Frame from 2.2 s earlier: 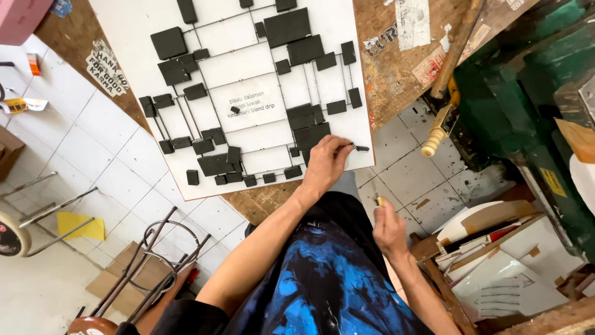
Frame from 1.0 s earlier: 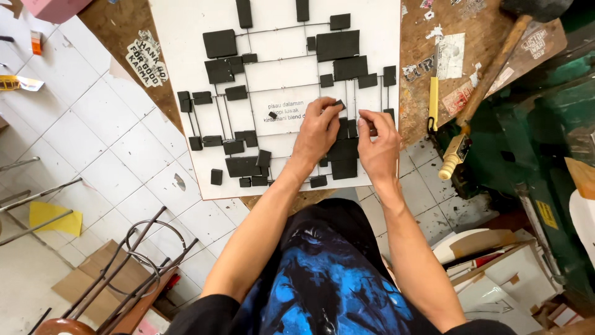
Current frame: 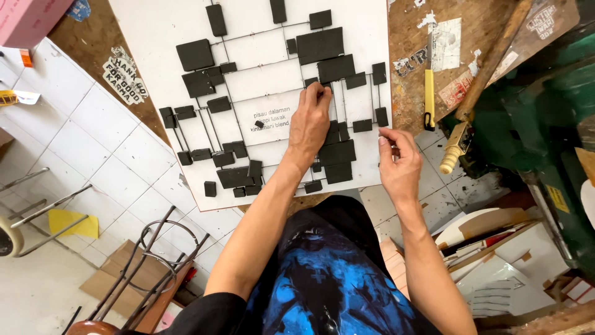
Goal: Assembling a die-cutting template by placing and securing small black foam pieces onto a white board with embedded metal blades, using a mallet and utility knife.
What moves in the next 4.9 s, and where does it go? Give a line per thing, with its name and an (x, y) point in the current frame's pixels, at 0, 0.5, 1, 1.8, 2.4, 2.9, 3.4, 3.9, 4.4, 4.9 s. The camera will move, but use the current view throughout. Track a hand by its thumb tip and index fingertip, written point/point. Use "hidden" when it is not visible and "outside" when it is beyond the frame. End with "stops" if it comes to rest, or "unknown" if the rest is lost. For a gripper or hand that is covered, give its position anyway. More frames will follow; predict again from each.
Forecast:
small black foam piece with shiny backing: (383, 165) (383, 165) (388, 171) (280, 196) (269, 190) (240, 171) (199, 158) (208, 158) (272, 184) (281, 205)
left hand: (320, 98)/(327, 92) (322, 102)/(328, 93) (279, 179)/(269, 166) (175, 191)/(174, 183) (167, 186)/(165, 178) (173, 187)/(171, 179) (183, 180)/(177, 172) (190, 175)/(183, 166) (245, 199)/(239, 186) (285, 216)/(275, 193)
right hand: (383, 139)/(379, 130) (412, 161)/(410, 152) (378, 165)/(382, 163) (286, 190)/(279, 183) (275, 194)/(271, 179) (242, 173)/(245, 163) (205, 163)/(190, 148) (207, 159)/(191, 141) (274, 188)/(280, 166) (294, 214)/(309, 183)

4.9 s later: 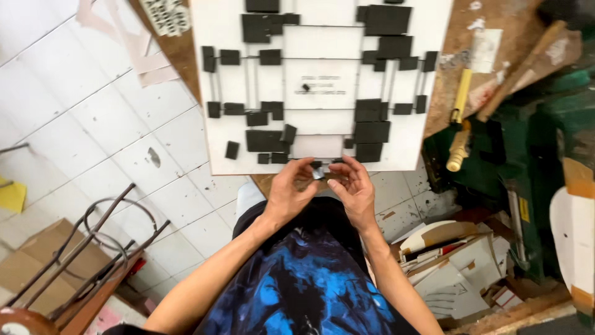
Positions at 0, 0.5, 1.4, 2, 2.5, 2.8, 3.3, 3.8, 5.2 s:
yellow utility knife: (462, 91) (467, 87) (415, 167) (412, 159) (411, 155) (406, 154) (407, 160) (401, 164) (447, 91)
small black foam piece with shiny backing: (319, 171) (387, 143) (414, 140) (415, 139) (412, 138) (411, 137) (412, 137) (416, 138) (393, 134)
left hand: (321, 183)/(315, 158) (383, 150)/(387, 136) (408, 144)/(410, 139) (408, 144)/(410, 139) (406, 143)/(407, 141) (404, 143)/(406, 143) (405, 140)/(405, 137) (411, 143)/(415, 136) (392, 138)/(387, 129)
right hand: (331, 182)/(350, 153) (456, 95)/(472, 87) (420, 175)/(410, 179) (418, 166)/(410, 172) (413, 163)/(410, 170) (411, 163)/(408, 171) (411, 168)/(407, 177) (406, 167)/(402, 177) (458, 111)/(464, 99)

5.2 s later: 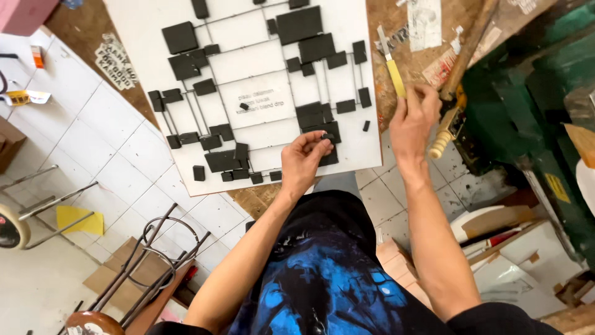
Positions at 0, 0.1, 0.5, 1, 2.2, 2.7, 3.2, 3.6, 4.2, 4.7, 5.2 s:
small black foam piece with shiny backing: (327, 137) (318, 136) (273, 144) (265, 107) (195, 95) stops
left hand: (327, 141)/(325, 132) (315, 140)/(312, 131) (270, 145)/(269, 142) (189, 164)/(197, 156) (145, 176)/(154, 169) (143, 171)/(154, 162) (145, 167)/(156, 159) (143, 169)/(153, 160) (153, 170)/(161, 162) (171, 174)/(172, 166) (165, 177)/(168, 168)
right hand: (399, 98)/(403, 84) (366, 107)/(365, 97) (267, 151)/(260, 148) (257, 111)/(254, 109) (181, 107)/(176, 101) (184, 106)/(185, 101) (176, 104)/(179, 102) (185, 101)/(184, 97) (245, 104)/(239, 102) (242, 103)/(237, 102) (246, 110)/(241, 113)

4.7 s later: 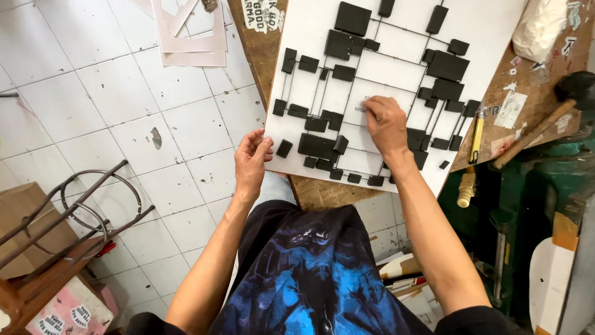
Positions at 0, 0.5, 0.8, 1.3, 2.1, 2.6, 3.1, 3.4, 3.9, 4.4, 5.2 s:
tiny black foam scrap: (364, 105) (365, 108) (367, 127) (353, 83) (327, 68) (327, 68) (327, 68) (326, 68) (377, 124) (394, 122) (394, 122)
rectangular black foam piece: (284, 148) (284, 148) (284, 148) (284, 148) (284, 148) (284, 148) (284, 148) (284, 148) (284, 152) (281, 145) (366, 136)
left hand: (268, 139)/(264, 131) (265, 140)/(262, 132) (264, 140)/(260, 133) (263, 139)/(260, 132) (251, 135)/(249, 128) (252, 135)/(250, 128) (250, 136)/(248, 128) (250, 136)/(248, 129) (290, 162)/(282, 138) (285, 156)/(277, 134) (374, 145)/(368, 120)
right hand: (372, 104)/(367, 102) (368, 112)/(362, 113) (370, 128)/(367, 124) (355, 87)/(353, 82) (331, 70)/(324, 69) (328, 68)/(325, 65) (330, 67)/(325, 63) (327, 71)/(323, 65) (379, 128)/(376, 125) (355, 143)/(356, 132) (506, 152)/(510, 150)

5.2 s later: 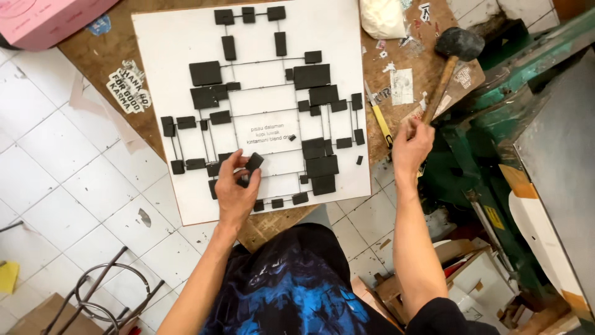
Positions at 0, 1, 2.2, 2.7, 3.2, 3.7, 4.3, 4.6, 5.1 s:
yellow utility knife: (381, 121) (376, 217) (358, 208) (355, 205) (398, 129) (377, 89) stops
rectangular black foam piece: (254, 162) (356, 190) hidden hidden (350, 185) (349, 177) (351, 168) (318, 130) (317, 71)
left hand: (257, 169)/(238, 150) (355, 199)/(360, 182) (353, 196)/(384, 180) (350, 196)/(382, 182) (353, 192)/(380, 178) (324, 184)/(313, 163) (286, 184)/(273, 166) (305, 139)/(288, 118) (323, 74)/(290, 49)
right hand: (405, 125)/(408, 122) (377, 222)/(370, 213) (356, 210)/(356, 218) (352, 213)/(353, 221) (400, 146)/(407, 134) (352, 181)/(354, 174) (352, 177)/(355, 167) (328, 131)/(324, 121) (326, 63)/(328, 57)

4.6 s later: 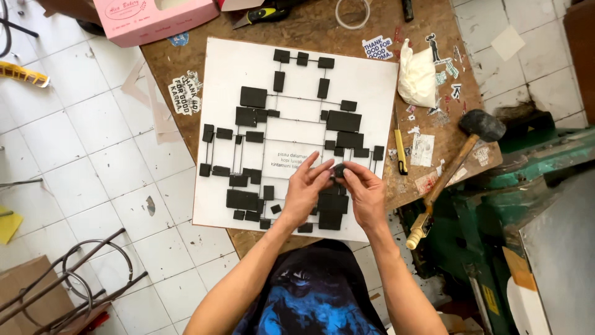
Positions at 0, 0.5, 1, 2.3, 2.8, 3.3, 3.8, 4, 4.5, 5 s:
rectangular black foam piece: (338, 170) (353, 116) (373, 51) (397, 44) (397, 49) (394, 51) (393, 53) stops
left hand: (326, 175)/(315, 153) (355, 124)/(331, 96) (372, 51)/(367, 46) (396, 48)/(396, 38) (394, 54)/(397, 45) (391, 57)/(389, 47) (390, 55)/(390, 47) (389, 53)/(391, 47) (390, 59)/(389, 48) (389, 59)/(388, 50)
right hand: (347, 174)/(346, 164) (360, 116)/(362, 111) (397, 51)/(407, 48) (406, 52)/(408, 51) stops

